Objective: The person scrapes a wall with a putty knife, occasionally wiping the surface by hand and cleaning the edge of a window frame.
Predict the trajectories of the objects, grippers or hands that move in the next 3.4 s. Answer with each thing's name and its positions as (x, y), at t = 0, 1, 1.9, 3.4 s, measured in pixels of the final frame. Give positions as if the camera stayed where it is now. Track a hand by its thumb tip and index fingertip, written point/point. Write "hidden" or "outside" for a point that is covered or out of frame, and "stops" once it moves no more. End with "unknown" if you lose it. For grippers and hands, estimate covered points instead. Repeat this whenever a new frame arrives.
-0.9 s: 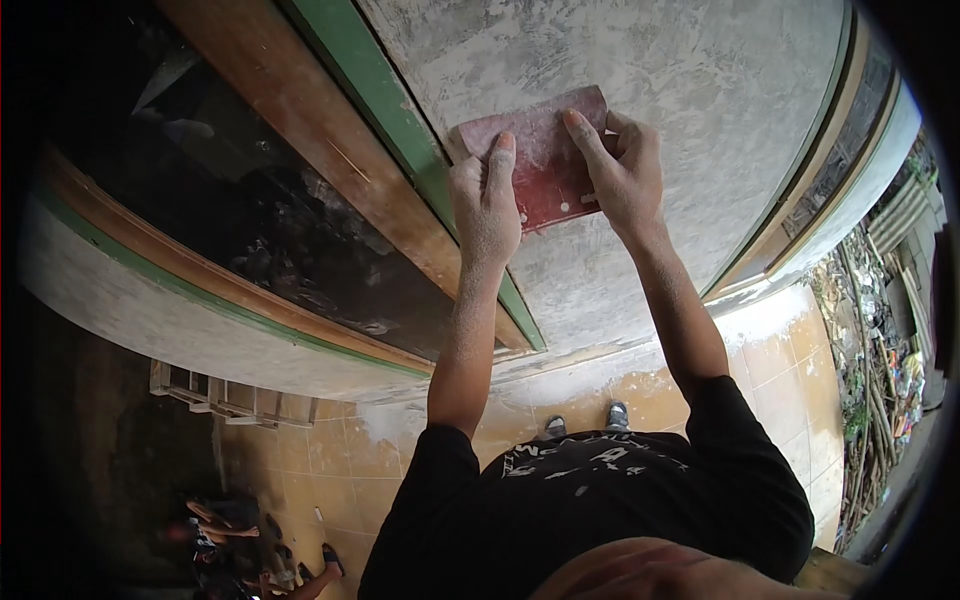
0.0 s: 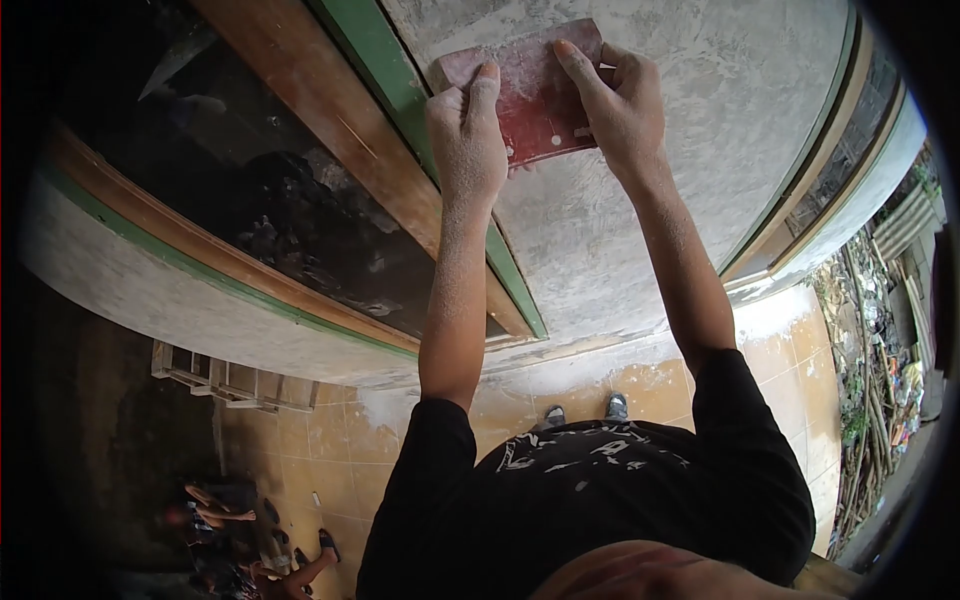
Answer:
red plastic putty knife: (530, 93) (531, 83) (560, 125) (700, 191)
left hand: (496, 72)/(516, 107) (492, 58)/(512, 76) (523, 123)/(513, 117) (559, 150)/(543, 81)
right hand: (566, 50)/(562, 72) (566, 40)/(567, 57) (588, 154)/(576, 127) (722, 196)/(716, 181)

